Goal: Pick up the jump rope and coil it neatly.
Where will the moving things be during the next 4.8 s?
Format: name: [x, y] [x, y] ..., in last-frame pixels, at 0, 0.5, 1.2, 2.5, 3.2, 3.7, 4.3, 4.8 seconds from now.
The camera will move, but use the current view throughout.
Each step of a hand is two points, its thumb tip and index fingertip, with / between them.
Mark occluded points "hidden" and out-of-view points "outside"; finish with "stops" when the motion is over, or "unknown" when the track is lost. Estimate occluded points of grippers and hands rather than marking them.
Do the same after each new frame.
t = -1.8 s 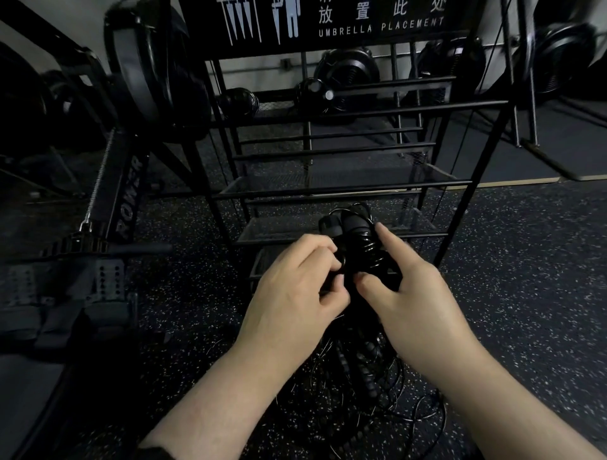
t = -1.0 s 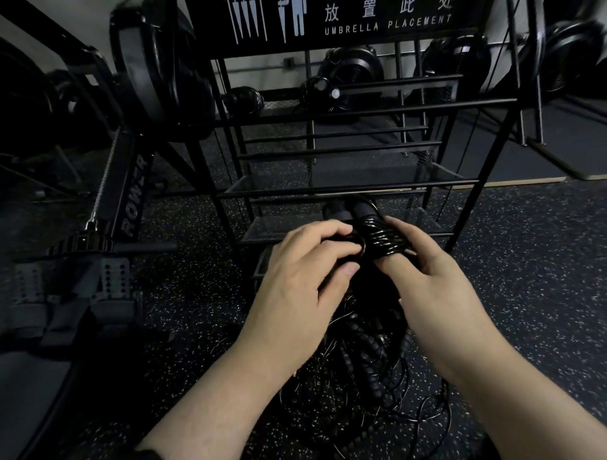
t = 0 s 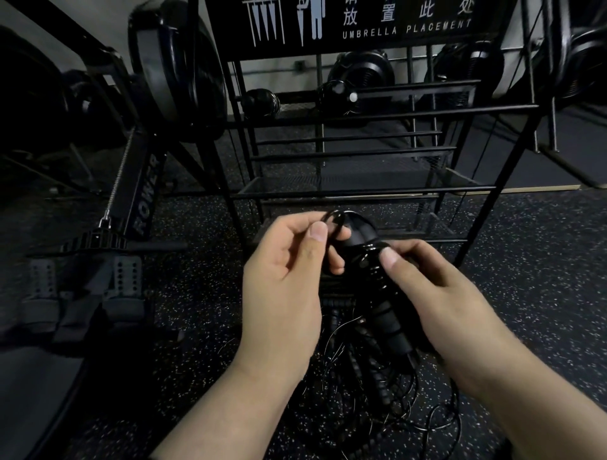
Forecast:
black jump rope with foam handles: [373, 280] [373, 274] [384, 277] [384, 297] [415, 325] [402, 319] [374, 294] [387, 287]
left hand: [318, 227]/[339, 223] [347, 239]/[357, 236] [369, 260]/[373, 248] [304, 230]/[326, 226] [358, 238]/[368, 234] [284, 218]/[311, 222] [319, 227]/[334, 227] [366, 251]/[370, 240]
right hand: [386, 254]/[374, 252] [371, 264]/[375, 223] [369, 283]/[379, 246] [396, 247]/[394, 255] [422, 265]/[380, 258] [406, 234]/[357, 280] [347, 320]/[362, 233] [395, 272]/[397, 252]

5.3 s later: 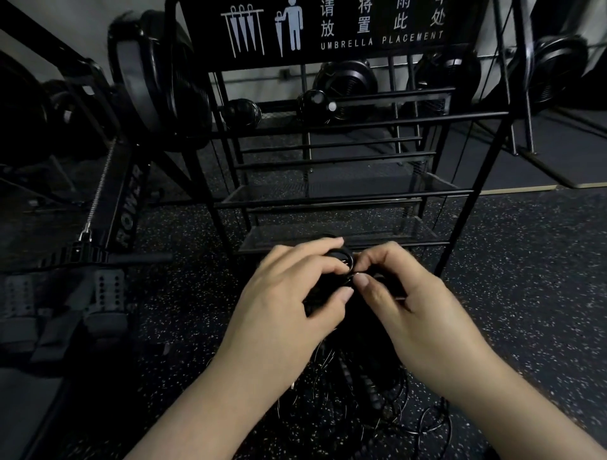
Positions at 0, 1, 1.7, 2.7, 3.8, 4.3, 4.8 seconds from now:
black jump rope with foam handles: [355, 308] [348, 312] [355, 309] [345, 298] [341, 288] [342, 279] [344, 287]
left hand: [349, 289]/[347, 269] [330, 277]/[335, 287] [332, 270]/[341, 280] [311, 274]/[330, 259] [319, 282]/[321, 279] [329, 281]/[334, 281] [336, 285]/[344, 276]
right hand: [357, 276]/[355, 277] [350, 276]/[358, 274] [345, 283]/[347, 286] [348, 284]/[349, 283] [340, 299]/[336, 286] [347, 291]/[341, 287] [342, 291]/[345, 282]

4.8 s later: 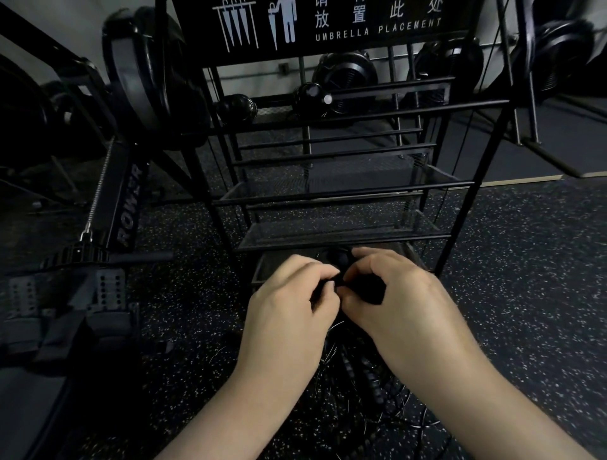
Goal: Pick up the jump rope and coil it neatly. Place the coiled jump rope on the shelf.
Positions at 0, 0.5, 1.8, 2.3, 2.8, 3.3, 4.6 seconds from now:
black jump rope with foam handles: [340, 283] [351, 287] [322, 271] [347, 204] [347, 64] [339, 92] [321, 87]
black jump rope with foam handles: [313, 100] [313, 100] [313, 100] [313, 100] [313, 100] [313, 100] [283, 100]
left hand: [330, 281]/[339, 272] [337, 285]/[351, 283] [302, 233]/[319, 245] [298, 173]/[306, 187] [244, 157]/[255, 154] [233, 146]/[245, 145] [233, 135]/[246, 135]
right hand: [337, 286]/[340, 278] [349, 282]/[351, 272] [347, 265]/[334, 264] [371, 233]/[371, 208] [369, 74]/[369, 82] [355, 78]/[370, 100] [260, 92]/[278, 86]

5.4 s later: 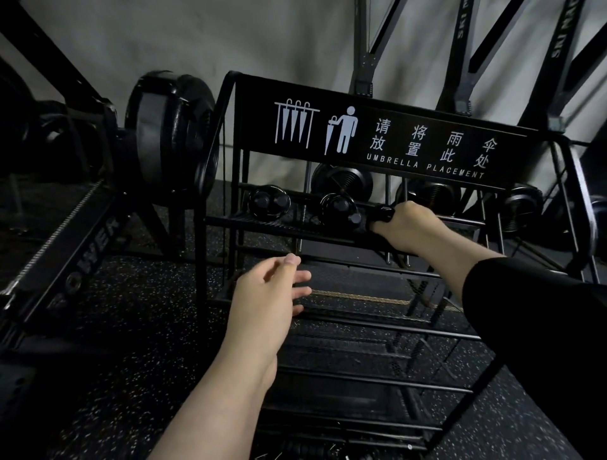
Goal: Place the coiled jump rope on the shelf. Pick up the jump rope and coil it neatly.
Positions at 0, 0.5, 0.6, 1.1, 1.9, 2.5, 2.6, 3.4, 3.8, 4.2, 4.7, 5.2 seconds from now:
black jump rope with foam handles: [381, 224] [396, 229] stops
black jump rope with foam handles: hidden hidden hidden outside outside outside outside [451, 379] outside outside outside outside
left hand: [290, 255]/[304, 257] [333, 295]/[342, 307] [352, 331]/[359, 346] outside outside outside outside outside outside outside outside outside/[399, 428]
right hand: [369, 220]/[395, 231] [381, 305]/[390, 320] [368, 369]/[371, 378] outside outside outside outside [546, 448]/[517, 444] outside outside outside outside

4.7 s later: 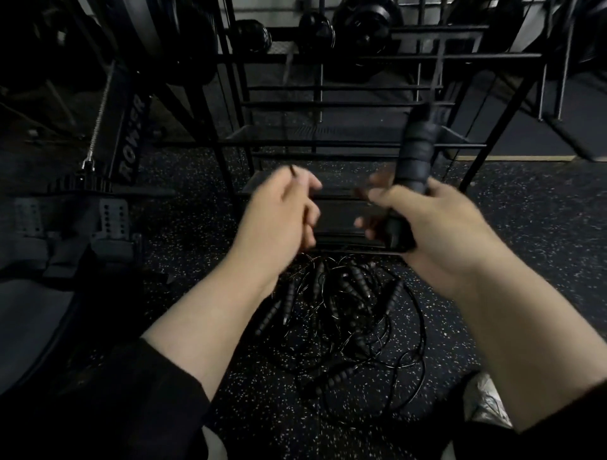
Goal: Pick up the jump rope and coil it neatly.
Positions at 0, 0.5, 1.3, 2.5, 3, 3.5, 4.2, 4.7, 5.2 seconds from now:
black jump rope with foam handles: [412, 171] [372, 175] [353, 198] [368, 184] [399, 160] [363, 191] [398, 161] [398, 161] [352, 189]
left hand: [300, 177]/[320, 193] [276, 145]/[304, 140] [269, 144]/[294, 149] [302, 150]/[311, 158] [309, 165]/[309, 181] [269, 139]/[283, 168] [300, 192]/[306, 204] [325, 199]/[327, 223] [271, 140]/[299, 145]
right hand: [372, 195]/[372, 185] [347, 209]/[349, 198] [334, 234]/[336, 222] [348, 221]/[350, 207] [360, 183]/[367, 169] [344, 220]/[353, 211] [357, 185]/[367, 177] [357, 184]/[361, 165] [335, 229]/[339, 215]

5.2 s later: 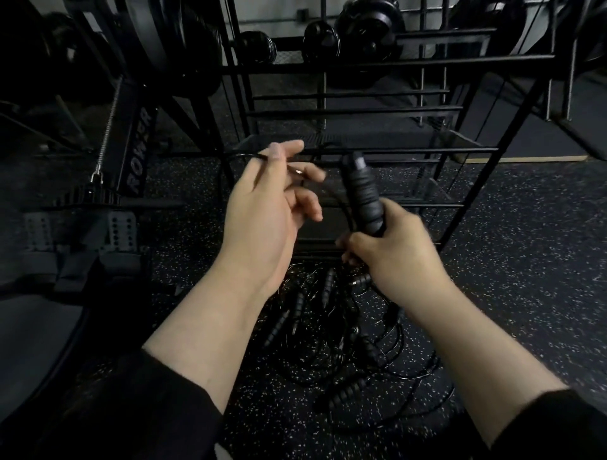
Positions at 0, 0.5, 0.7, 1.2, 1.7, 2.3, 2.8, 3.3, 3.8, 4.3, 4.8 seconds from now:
black jump rope with foam handles: [364, 199] [403, 158] [383, 185] [352, 209] [382, 183] [415, 177] [330, 252] [322, 253] [339, 264] [334, 259] [334, 253]
left hand: [281, 152]/[309, 156] [340, 240]/[343, 253] [314, 187]/[330, 205] [271, 155]/[294, 160] [337, 246]/[348, 251] [321, 209]/[334, 228] [253, 200]/[269, 194] [287, 196]/[293, 197] [302, 178]/[333, 201] [299, 171]/[320, 192] [309, 173]/[317, 177]
right hand: [347, 240]/[351, 226] [360, 193]/[370, 169] [353, 220]/[359, 202] [333, 248]/[336, 232] [349, 211]/[355, 198] [382, 200]/[385, 187] [343, 254]/[357, 254] [314, 248]/[307, 251] [329, 223]/[308, 252] [320, 236]/[301, 257] [338, 210]/[285, 250]

